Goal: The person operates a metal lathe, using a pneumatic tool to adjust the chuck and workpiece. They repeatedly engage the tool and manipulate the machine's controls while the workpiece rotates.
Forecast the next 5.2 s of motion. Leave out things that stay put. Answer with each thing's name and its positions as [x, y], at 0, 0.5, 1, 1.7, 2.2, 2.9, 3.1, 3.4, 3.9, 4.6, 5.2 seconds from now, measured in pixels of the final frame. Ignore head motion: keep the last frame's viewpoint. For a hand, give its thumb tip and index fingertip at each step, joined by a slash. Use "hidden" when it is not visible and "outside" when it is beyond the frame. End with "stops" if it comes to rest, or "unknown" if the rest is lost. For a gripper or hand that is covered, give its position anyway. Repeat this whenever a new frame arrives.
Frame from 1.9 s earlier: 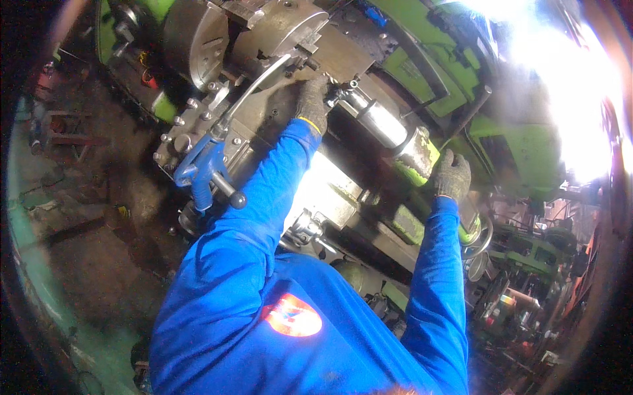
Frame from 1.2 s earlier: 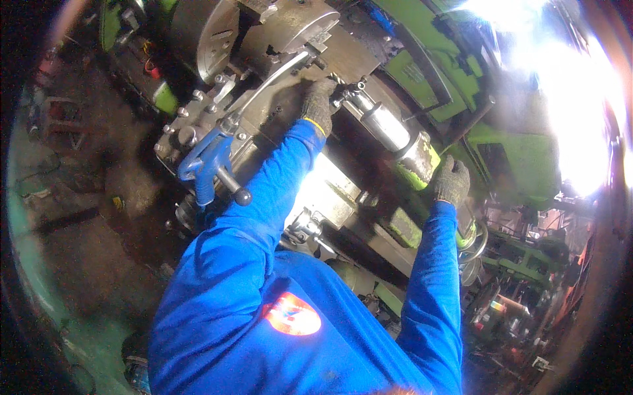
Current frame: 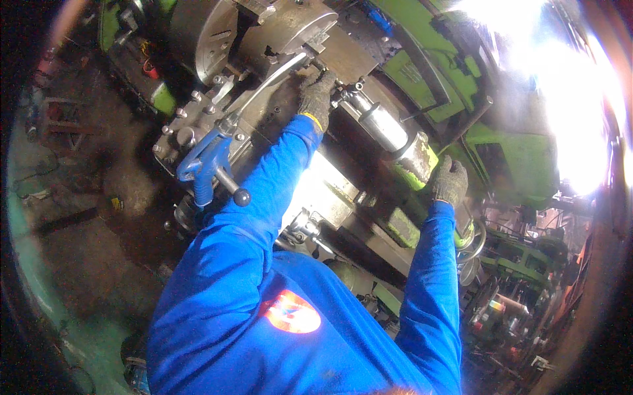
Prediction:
left hand: [333, 74]/[333, 76] [342, 83]/[339, 76] [340, 101]/[339, 80] [338, 77]/[340, 81] [334, 73]/[337, 80] [337, 76]/[340, 82] [329, 71]/[335, 75] [341, 80]/[340, 80] [341, 80]/[340, 82] [319, 71]/[330, 77] [318, 63]/[320, 67]

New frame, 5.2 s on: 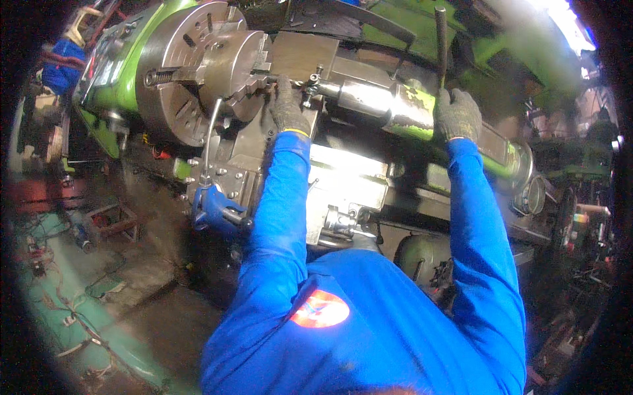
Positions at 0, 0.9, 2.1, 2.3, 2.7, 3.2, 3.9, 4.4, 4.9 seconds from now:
left hand: [278, 77]/[287, 77] [285, 144]/[289, 133] [247, 261]/[238, 249] [213, 236]/[197, 222] [211, 187]/[203, 174] [202, 173]/[198, 171] [200, 168]/[196, 167] [196, 173]/[193, 171] [341, 202]/[337, 184]
right hand: [445, 90]/[453, 98] [445, 91]/[451, 94] [442, 232]/[444, 233] [449, 247]/[450, 255] [511, 222]/[507, 220] [532, 169]/[528, 154] [529, 164]/[529, 148] [458, 144]/[468, 134] [333, 82]/[335, 61]

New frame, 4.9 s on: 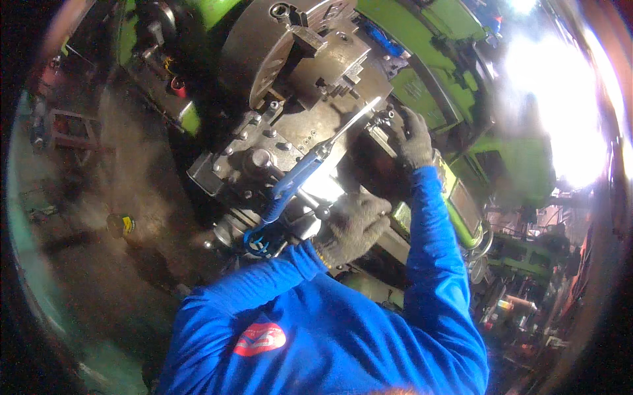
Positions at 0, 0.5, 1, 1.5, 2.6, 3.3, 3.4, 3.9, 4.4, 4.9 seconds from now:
metal tap wrench with tap: [384, 118] [364, 118] [335, 111] [345, 115] [350, 116] [349, 116] [349, 116] [344, 117] [327, 114] [388, 118]
left hand: [385, 223]/[387, 207] [288, 201]/[279, 177] [255, 152]/[240, 127] [246, 149]/[243, 128] [231, 147]/[227, 131] [233, 143]/[235, 131] [227, 138]/[229, 128] [235, 149]/[232, 133] [232, 158]/[225, 146] [264, 137]/[254, 124]
right hand: [394, 125]/[402, 110] [370, 142]/[356, 131] [326, 126]/[319, 126] [331, 135]/[330, 128] [338, 133]/[334, 134] [335, 131]/[332, 129] [337, 133]/[333, 130] [328, 129]/[324, 127] [330, 125]/[320, 122] [388, 115]/[394, 106]

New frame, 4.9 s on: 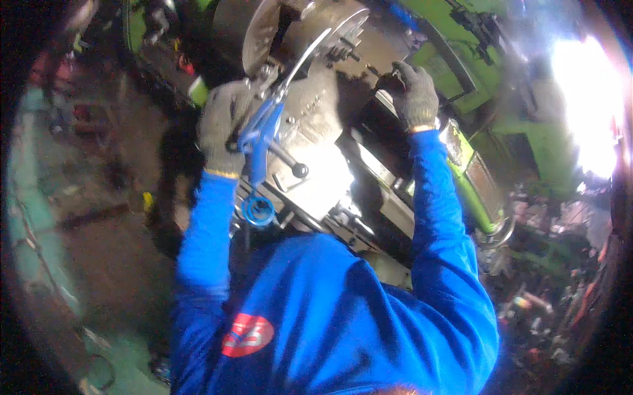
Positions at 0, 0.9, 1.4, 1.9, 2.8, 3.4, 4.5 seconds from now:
left hand: [253, 99]/[244, 88] [264, 100]/[249, 85] [260, 96]/[248, 88] [264, 100]/[251, 86] [263, 99]/[248, 87] [248, 100]/[241, 90] [241, 98]/[234, 96]
right hand: [392, 76]/[399, 68] [396, 82]/[402, 75] [404, 79]/[400, 70] [390, 73]/[400, 77] [402, 78]/[402, 70] [387, 74]/[393, 71] [383, 79]/[386, 78]

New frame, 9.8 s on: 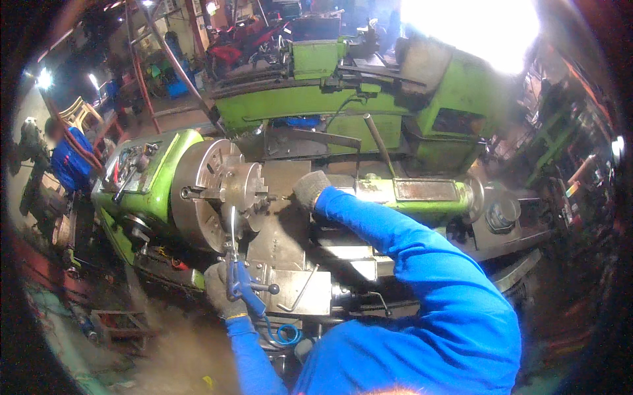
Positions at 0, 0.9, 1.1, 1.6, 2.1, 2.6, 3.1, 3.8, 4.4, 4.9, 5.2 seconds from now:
left hand: [228, 265]/[227, 270] [230, 264]/[228, 264] [228, 266]/[226, 269] [227, 269]/[225, 270] [229, 268]/[225, 269] [228, 269]/[223, 271] [226, 269]/[226, 270] [220, 268]/[218, 268] [330, 242]/[320, 233] [284, 206]/[303, 211] [302, 199]/[314, 205]
right hand: [303, 199]/[305, 194] [301, 187]/[306, 181] [298, 205]/[307, 205] [299, 204]/[295, 210] [304, 206]/[301, 209] [305, 205]/[300, 209] [306, 206]/[298, 212] [307, 212]/[299, 222] [416, 171]/[421, 168] [407, 171]/[414, 173] [418, 171]/[427, 171]

